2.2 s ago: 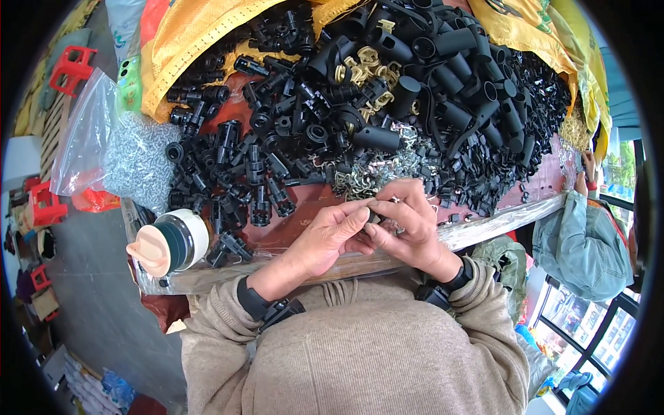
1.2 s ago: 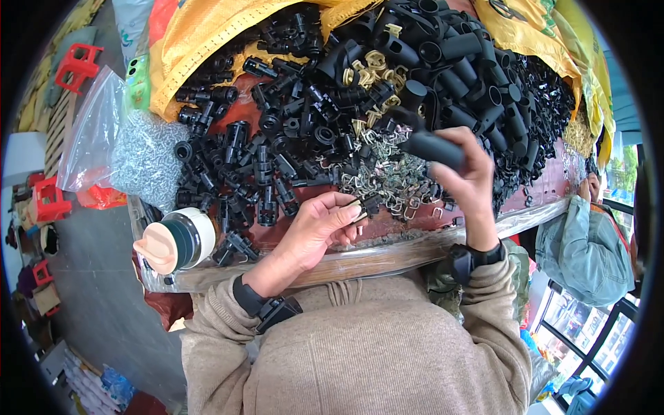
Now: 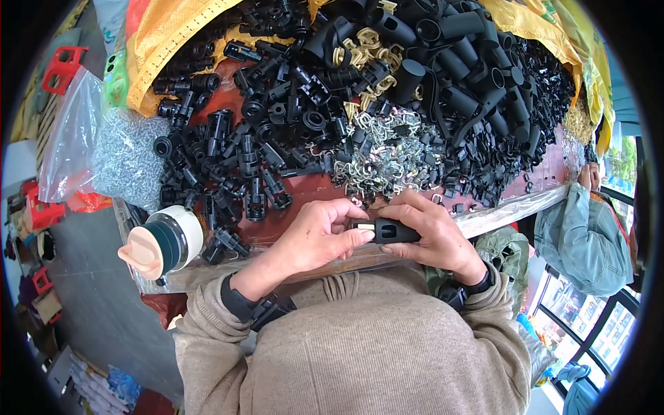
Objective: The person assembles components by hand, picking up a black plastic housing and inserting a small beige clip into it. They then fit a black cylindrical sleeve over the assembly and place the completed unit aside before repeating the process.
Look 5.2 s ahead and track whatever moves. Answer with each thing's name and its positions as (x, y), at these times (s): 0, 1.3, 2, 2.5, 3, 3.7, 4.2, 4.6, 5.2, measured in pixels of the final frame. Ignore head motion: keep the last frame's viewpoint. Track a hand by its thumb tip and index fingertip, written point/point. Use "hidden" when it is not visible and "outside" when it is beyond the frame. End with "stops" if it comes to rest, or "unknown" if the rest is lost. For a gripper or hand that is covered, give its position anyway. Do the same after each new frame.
black plastic housing: (363, 230) (370, 228) hidden hidden hidden hidden (381, 206) (383, 228) (386, 238)
black cylindrical sleeve with strap: (396, 231) (399, 239) (384, 251) (377, 250) (377, 263) (398, 212) (383, 217) (382, 234) (384, 241)
left hand: (369, 232)/(370, 223) (377, 221)/(372, 191) (365, 163)/(392, 173) (369, 166)/(397, 172) (370, 186)/(395, 178) (392, 216)/(396, 200) (390, 234)/(390, 205) (389, 252)/(386, 219) (391, 261)/(390, 219)
right hand: (392, 251)/(382, 209) (402, 280)/(363, 217) (393, 277)/(354, 234) (391, 272)/(357, 236) (384, 289)/(360, 252) (385, 250)/(386, 184) (363, 260)/(378, 172) (360, 264)/(368, 172) (362, 257)/(369, 180)

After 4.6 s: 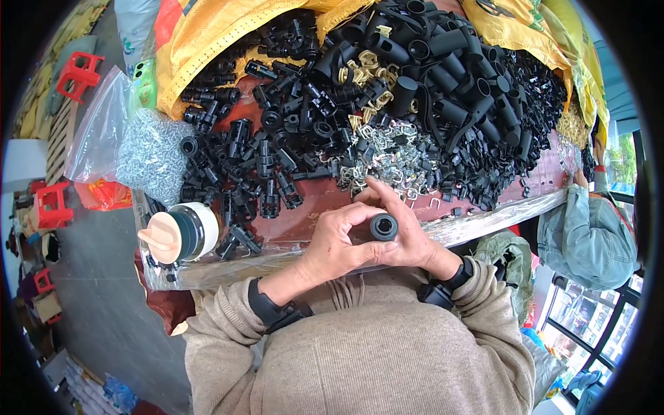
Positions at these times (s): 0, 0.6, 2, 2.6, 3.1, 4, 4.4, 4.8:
black plastic housing: (385, 225) (388, 235) (459, 272) (460, 284) hidden hidden hidden hidden
black cylindrical sleeve with strap: (384, 228) (386, 236) (458, 273) (461, 285) hidden hidden hidden hidden
black plastic housing: hidden hidden hidden (300, 175) (270, 181) (315, 197) (293, 218) (299, 209)
left hand: (391, 246)/(387, 218) (393, 255)/(390, 217) (296, 179)/(299, 159) (293, 177)/(298, 162) (268, 176)/(269, 148) (317, 201)/(323, 190) (318, 224)/(313, 213) (322, 206)/(317, 203)
right hand: (364, 260)/(370, 176) (366, 254)/(371, 182) (447, 290)/(448, 275) (455, 302)/(453, 285) (505, 291)/(513, 281) (369, 213)/(367, 199) (350, 211)/(354, 204) (332, 202)/(331, 214)

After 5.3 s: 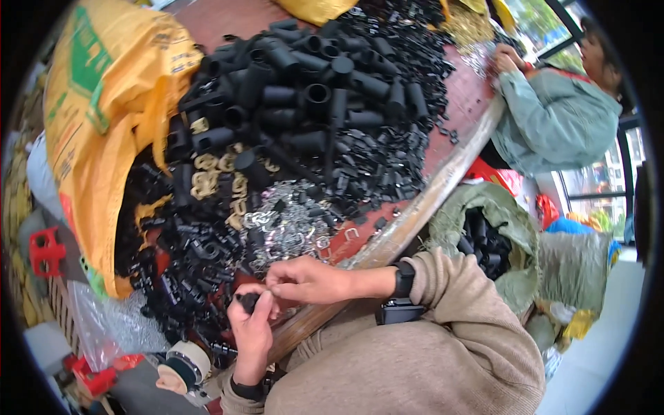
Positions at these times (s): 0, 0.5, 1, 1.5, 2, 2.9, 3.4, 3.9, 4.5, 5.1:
black plastic housing: (248, 302) (282, 275) (292, 280) (278, 287) (247, 295) (242, 289) (248, 287) (257, 287) (262, 283) (273, 286)
left hand: (267, 296)/(264, 290) (268, 285)/(282, 265) (289, 290)/(300, 273) (274, 299)/(281, 282) (243, 306)/(247, 290) (237, 300)/(242, 287) (244, 299)/(249, 283) (250, 299)/(258, 281) (253, 298)/(267, 281) (268, 299)/(277, 283)
right hand: (273, 291)/(276, 292) (295, 281)/(295, 277) (306, 287)/(298, 287) (291, 288)/(287, 286) (281, 260)/(276, 257) (279, 266)/(271, 262) (278, 276)/(278, 269) (281, 284)/(283, 280) (284, 280)/(291, 278) (284, 291)/(283, 288)

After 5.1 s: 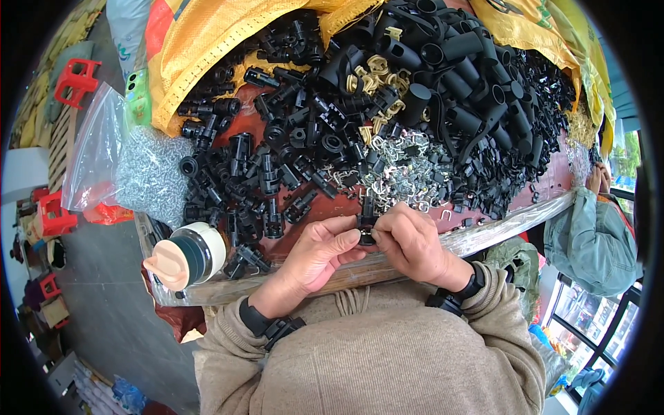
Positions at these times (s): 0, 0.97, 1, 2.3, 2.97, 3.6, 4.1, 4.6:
black plastic housing: (366, 221) (353, 214) (351, 213) (354, 206) (367, 218) (360, 215) (361, 210) (373, 218)
small beige clip: hidden (373, 141) (374, 144) (384, 213) (365, 228) (360, 225) (360, 221) (371, 224)
U-shaped metal clip: hidden hidden hidden hidden hidden hidden (411, 193) (380, 228)
left hand: (353, 232)/(365, 221) (346, 227)/(355, 216) (344, 226)/(353, 214) (345, 222)/(353, 206) (359, 231)/(367, 219) (353, 227)/(362, 218) (355, 222)/(363, 212) (365, 231)/(374, 218)
right hand: (376, 233)/(383, 229) (373, 143)/(373, 134) (375, 147)/(375, 140) (392, 214)/(395, 213) (375, 226)/(382, 224) (423, 160)/(420, 148) (411, 192)/(404, 181) (387, 227)/(378, 212)

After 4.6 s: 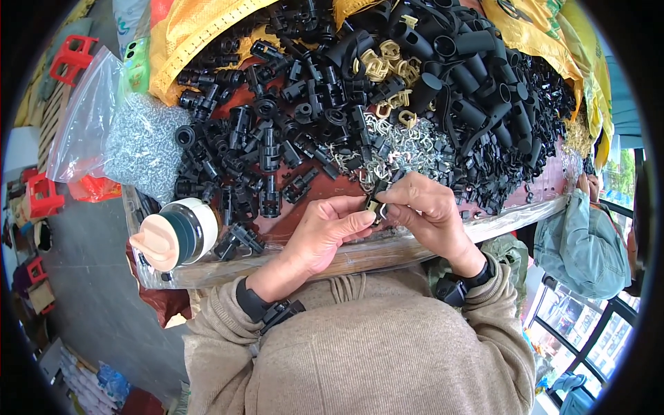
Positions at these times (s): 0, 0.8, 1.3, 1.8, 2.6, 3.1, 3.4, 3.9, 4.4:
black plastic housing: (376, 201) (366, 194) (365, 196) (384, 202) (373, 215) (366, 217) hidden hidden hidden
small beige clip: (372, 207) (360, 199) (356, 201) (374, 204) (373, 216) hidden hidden hidden hidden
black cylindrical sleeve with strap: (425, 92) (425, 92) (417, 88) (424, 165) (407, 210) (399, 216) (399, 218) (401, 229) (482, 227)
left hand: (367, 214)/(375, 202) (360, 201)/(368, 191) (355, 201)/(361, 192) (373, 207)/(376, 191) (379, 221)/(381, 208) (372, 216)/(375, 206) (374, 211)/(377, 203) (380, 223)/(376, 191) (339, 220)/(321, 172)
right hand: (390, 211)/(383, 195) (418, 200)/(416, 188) (424, 101)/(433, 77) (430, 172)/(433, 118) (397, 234)/(402, 202) (386, 235)/(396, 208) (383, 234)/(393, 210) (406, 259)/(417, 181) (469, 235)/(479, 212)

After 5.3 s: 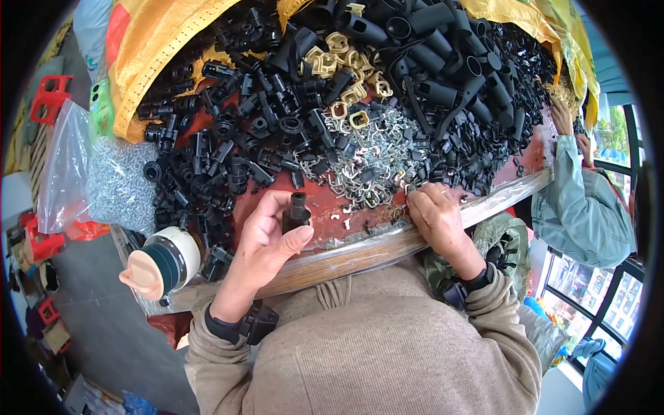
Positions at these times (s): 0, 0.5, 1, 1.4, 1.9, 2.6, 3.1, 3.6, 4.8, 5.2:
black plastic housing: (297, 214) (311, 213) (329, 217) (332, 216) (347, 223) (331, 215) (330, 213) (354, 210) (345, 200) (345, 201)
left hand: (311, 228)/(305, 203) (316, 225)/(328, 200) (315, 223)/(338, 198) (331, 230)/(346, 199) (351, 243)/(361, 208) (354, 220)/(347, 216) (350, 214)/(350, 219) (342, 212)/(363, 202) (336, 211)/(347, 203) (336, 210)/(348, 201)
right hand: (414, 204)/(414, 198) (415, 205)/(413, 195) (412, 200)/(411, 196) (420, 203)/(412, 197) (391, 220)/(394, 207) (361, 221)/(360, 214) (363, 221)/(361, 213) (370, 225)/(365, 216) (398, 163)/(406, 161) (404, 173)/(409, 184)

